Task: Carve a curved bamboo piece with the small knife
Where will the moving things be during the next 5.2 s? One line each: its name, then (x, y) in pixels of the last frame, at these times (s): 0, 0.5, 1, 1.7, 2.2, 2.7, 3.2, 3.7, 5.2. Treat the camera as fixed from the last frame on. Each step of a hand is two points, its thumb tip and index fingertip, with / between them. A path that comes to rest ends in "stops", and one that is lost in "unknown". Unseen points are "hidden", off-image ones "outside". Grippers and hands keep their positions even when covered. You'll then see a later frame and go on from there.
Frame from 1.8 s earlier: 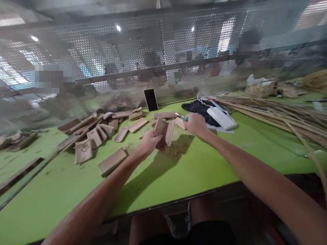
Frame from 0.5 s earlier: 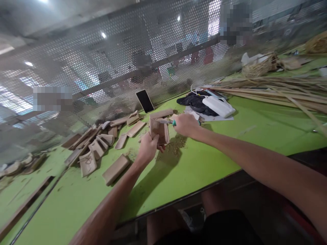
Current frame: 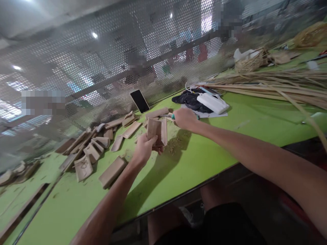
curved bamboo piece: (154, 131) (151, 131) (152, 131) (153, 132) (157, 132) (153, 130) (152, 133) (153, 132) (145, 128)
teal and black utility knife: (174, 116) (170, 122) (169, 122) (170, 121) (173, 118) (171, 121) (171, 120) (172, 120) (166, 116)
left hand: (161, 136)/(159, 140) (158, 135)/(157, 139) (159, 136)/(158, 141) (158, 135)/(157, 138) (160, 136)/(159, 139) (158, 135)/(157, 137) (157, 136)/(158, 138) (157, 135)/(157, 139) (150, 130)/(149, 125)
right hand: (175, 119)/(177, 119) (171, 124)/(171, 123) (172, 123)/(172, 123) (172, 123)/(173, 122) (174, 121)/(176, 120) (173, 123)/(172, 122) (174, 122)/(174, 121) (173, 121)/(174, 121) (161, 119)/(165, 120)

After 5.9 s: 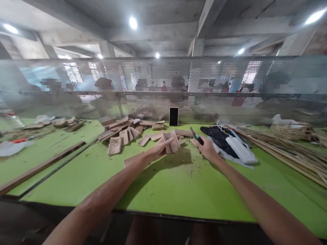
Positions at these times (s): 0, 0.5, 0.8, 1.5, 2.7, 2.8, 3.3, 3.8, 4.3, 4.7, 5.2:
curved bamboo piece: (171, 142) (169, 145) (170, 150) (171, 145) (165, 143) (165, 143) (167, 144) (169, 145) stops
left hand: (175, 139)/(175, 136) (172, 135)/(171, 130) (177, 139)/(175, 136) (173, 150)/(176, 142) (173, 141)/(168, 136) (173, 142)/(168, 136) (175, 143)/(169, 137) (172, 140)/(171, 138) (169, 138)/(171, 139) (167, 139)/(170, 138) (169, 142)/(172, 140)

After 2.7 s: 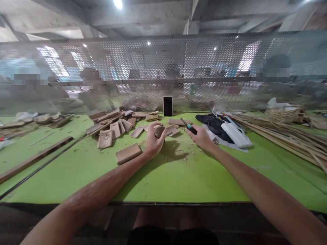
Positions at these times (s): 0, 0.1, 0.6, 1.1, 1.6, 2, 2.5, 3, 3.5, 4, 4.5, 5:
curved bamboo piece: (159, 131) (159, 131) (161, 132) (164, 134) (165, 135) (165, 134) (166, 134) (168, 133) (170, 141) (173, 144) (175, 146) (174, 148)
teal and black utility knife: (191, 128) (190, 127) (190, 128) (192, 127) (191, 127) (190, 127) (190, 127) (188, 127) (191, 146) (185, 146) (191, 151) (190, 152)
left hand: (166, 129)/(162, 124) (167, 129)/(161, 124) (169, 130)/(163, 125) (166, 128)/(165, 126) (162, 126)/(165, 128) (161, 127)/(164, 126) (163, 131)/(166, 129) (165, 132)/(170, 129) (168, 142)/(175, 143) (169, 144)/(177, 145) (173, 144)/(178, 147) (175, 145)/(179, 147)
right hand: (187, 130)/(189, 133) (186, 130)/(189, 133) (186, 130)/(189, 133) (187, 129)/(191, 133) (186, 129)/(190, 132) (186, 129)/(189, 133) (185, 129)/(189, 133) (184, 130)/(185, 130) (185, 151)/(197, 151) (181, 149)/(187, 150) (188, 154)/(195, 152) (186, 155)/(192, 152)

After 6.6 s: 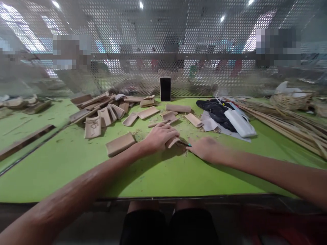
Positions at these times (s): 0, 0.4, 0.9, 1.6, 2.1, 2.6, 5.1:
left hand: (172, 142)/(178, 138) (171, 142)/(178, 138) (172, 140)/(177, 139) (170, 145)/(177, 139) (168, 148)/(179, 141) stops

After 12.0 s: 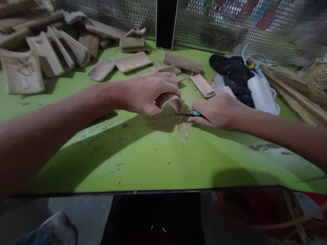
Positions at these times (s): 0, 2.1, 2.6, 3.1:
curved bamboo piece: hidden (146, 67) (170, 91) (172, 88)
teal and black utility knife: (197, 114) (246, 107) stops
small gray sandpaper piece: (224, 90) (230, 88) (175, 66) (186, 70)
right hand: (187, 118)/(198, 111) (235, 85)/(231, 79) (179, 68)/(166, 55) (186, 67)/(175, 71)

